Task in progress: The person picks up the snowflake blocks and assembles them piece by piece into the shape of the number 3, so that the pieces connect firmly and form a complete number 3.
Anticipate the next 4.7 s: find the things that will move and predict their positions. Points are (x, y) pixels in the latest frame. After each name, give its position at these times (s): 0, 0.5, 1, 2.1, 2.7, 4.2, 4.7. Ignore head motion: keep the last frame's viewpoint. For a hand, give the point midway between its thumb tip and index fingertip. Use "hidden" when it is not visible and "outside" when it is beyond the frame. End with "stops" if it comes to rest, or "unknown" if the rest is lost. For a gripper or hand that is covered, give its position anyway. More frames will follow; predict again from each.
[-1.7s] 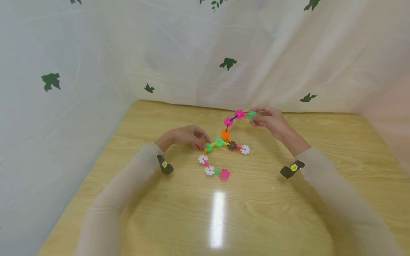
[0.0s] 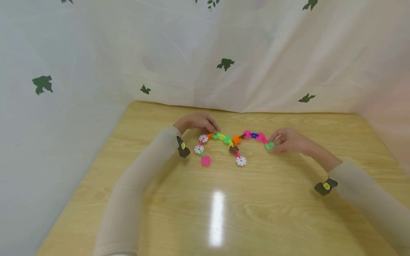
colorful snowflake block number 3: (233, 142) (233, 140) (232, 140) (233, 138) (235, 135) (240, 135) (242, 138)
left hand: (218, 132) (221, 127) (201, 128) (200, 139) (204, 131) (210, 132) (215, 131)
right hand: (270, 147) (271, 152) (271, 140) (264, 141) (264, 149) (261, 144) (259, 151)

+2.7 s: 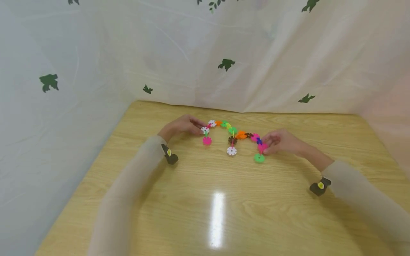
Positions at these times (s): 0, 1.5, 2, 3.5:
colorful snowflake block number 3: (236, 134) (240, 135) (243, 137) (243, 141)
left hand: (205, 130) (211, 131) (216, 130) (221, 124)
right hand: (264, 148) (261, 144) (258, 150) (252, 159)

